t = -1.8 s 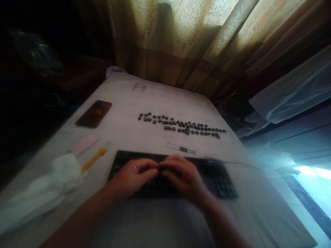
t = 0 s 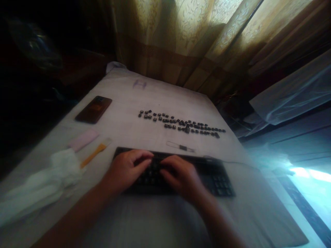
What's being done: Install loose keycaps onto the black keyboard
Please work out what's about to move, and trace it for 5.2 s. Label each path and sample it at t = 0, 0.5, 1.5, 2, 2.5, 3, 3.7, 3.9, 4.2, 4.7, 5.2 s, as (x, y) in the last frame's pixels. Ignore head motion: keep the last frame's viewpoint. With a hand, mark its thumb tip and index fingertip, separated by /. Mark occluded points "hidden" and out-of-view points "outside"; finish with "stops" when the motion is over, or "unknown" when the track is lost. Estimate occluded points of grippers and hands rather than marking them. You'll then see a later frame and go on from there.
left hand: (149, 160)/(152, 158) (147, 157)/(150, 155) (133, 146)/(135, 144) (151, 162)/(154, 161) (153, 165)/(155, 163) (158, 169)/(161, 162) (161, 169)/(163, 165) (161, 169)/(163, 165) (160, 169)/(163, 160) (160, 169)/(162, 165) (161, 169)/(162, 167)
right hand: (163, 170)/(160, 167) (163, 171)/(158, 168) (174, 159)/(170, 158) (170, 163)/(166, 158) (171, 163)/(167, 160) (167, 169)/(165, 166) (168, 172)/(163, 167) stops

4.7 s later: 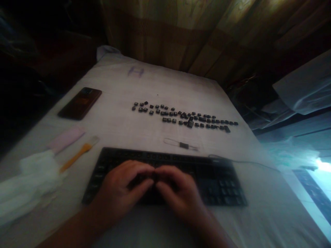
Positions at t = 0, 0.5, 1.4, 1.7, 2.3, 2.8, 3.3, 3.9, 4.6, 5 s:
black keycap: (155, 176) (155, 177) (156, 177) (172, 167) (177, 161) (164, 167) (150, 173) (134, 153) (122, 142) (121, 140)
black keycap: (164, 119) (164, 119) (164, 119) (164, 119) (164, 119) (164, 119) (164, 119) (164, 119) (164, 119) (158, 158)
left hand: (148, 177)/(151, 173) (149, 178)/(151, 176) (148, 178)/(148, 175) (142, 168)/(144, 163) (143, 173)/(146, 168) (142, 171)/(146, 166) (146, 175)/(148, 169) (130, 157)/(130, 152) (119, 145)/(119, 141) (117, 143)/(118, 139)
right hand: (160, 184)/(154, 177) (159, 183)/(155, 175) (162, 184)/(158, 174) (173, 171)/(170, 164) (178, 165)/(178, 157) (174, 166)/(169, 157) (159, 178)/(153, 178) (173, 126)/(168, 126) (165, 120)/(162, 118) (161, 160)/(156, 158)

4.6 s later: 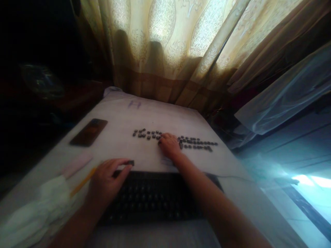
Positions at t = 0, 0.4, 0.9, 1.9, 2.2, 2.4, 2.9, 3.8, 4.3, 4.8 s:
wire keycap puller: (177, 165) (177, 165) (177, 165) (177, 165) (177, 165) (177, 165) (178, 165) (164, 179) (164, 181) (170, 167)
black keycap: (131, 163) (130, 162) (131, 162) (131, 163) (132, 164) (132, 164) (134, 166) (135, 168) stops
black keycap: (160, 143) (158, 177) (156, 190) hidden hidden hidden hidden hidden hidden hidden
left hand: (129, 166)/(128, 163) (128, 164)/(127, 161) (129, 165)/(127, 162) (130, 166)/(128, 163) (130, 166)/(129, 163) (131, 167)/(130, 163) (132, 168)/(131, 165) (134, 169)/(134, 167) stops
right hand: (161, 143)/(159, 142) (161, 179)/(156, 177) (158, 191)/(154, 190) (167, 181)/(160, 181) (160, 196)/(153, 192) (161, 191)/(155, 190) (185, 167)/(181, 164) (158, 185)/(155, 185) (160, 184)/(157, 188) (162, 171)/(160, 173)

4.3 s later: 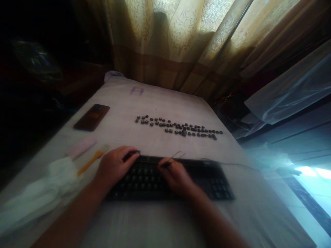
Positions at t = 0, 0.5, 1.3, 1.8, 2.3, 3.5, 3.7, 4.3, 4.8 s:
wire keycap puller: (167, 164) (173, 150) (145, 149) stops
black keycap: (138, 152) (138, 152) (138, 151) (140, 154) (151, 166) (155, 171) stops
black keycap: hidden hidden (152, 169) (177, 150) (177, 147) stops
left hand: (137, 154)/(136, 152) (137, 153)/(137, 153) (136, 153)/(136, 150) (138, 156)/(139, 152) (148, 167)/(150, 164) (153, 174)/(158, 173) (152, 174)/(157, 173) (152, 174)/(152, 167) (150, 172)/(154, 168)
right hand: (162, 167)/(159, 170) (165, 155)/(162, 157) (153, 173)/(151, 169) (179, 150)/(177, 147) (154, 171)/(149, 165) (160, 176)/(153, 170) (159, 175)/(153, 170) (161, 172)/(157, 173) (157, 174)/(154, 169)

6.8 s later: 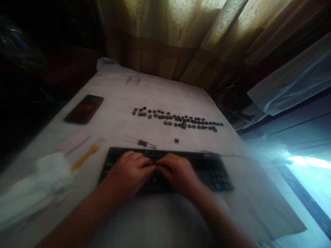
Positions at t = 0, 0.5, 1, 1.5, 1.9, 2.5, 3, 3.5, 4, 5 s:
wire keycap puller: (142, 143) (142, 143) (142, 143) (142, 143) (142, 143) (145, 139) (169, 143) (163, 155) (157, 160) (169, 158)
left hand: (150, 171)/(156, 170) (150, 172)/(155, 169) (148, 171)/(154, 168) (141, 159)/(144, 158) (139, 158)/(142, 156) (146, 169)/(149, 162) (145, 172)/(147, 153) (146, 175)/(146, 151) (146, 177)/(147, 152) (147, 165)/(150, 161)
right hand: (159, 167)/(154, 166) (159, 166)/(154, 166) (166, 161)/(159, 161) (161, 171)/(155, 166) (159, 172)/(155, 167) (152, 144)/(149, 141) (164, 158)/(165, 149) (158, 163)/(155, 161) (154, 164)/(153, 167) (155, 160)/(150, 163)

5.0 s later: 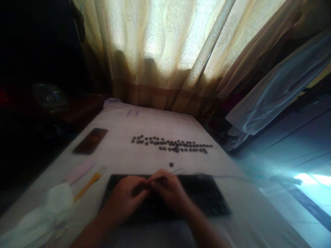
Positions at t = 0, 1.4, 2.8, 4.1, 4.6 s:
wire keycap puller: (163, 179) (156, 160) stops
left hand: (146, 189)/(148, 185) (146, 188)/(145, 183) (144, 186)/(144, 181) (157, 209)/(161, 194) (158, 208)/(160, 193)
right hand: (152, 183)/(148, 186) (148, 191)/(142, 183) (166, 190)/(162, 186) (161, 192)/(158, 191) (161, 193)/(159, 193)

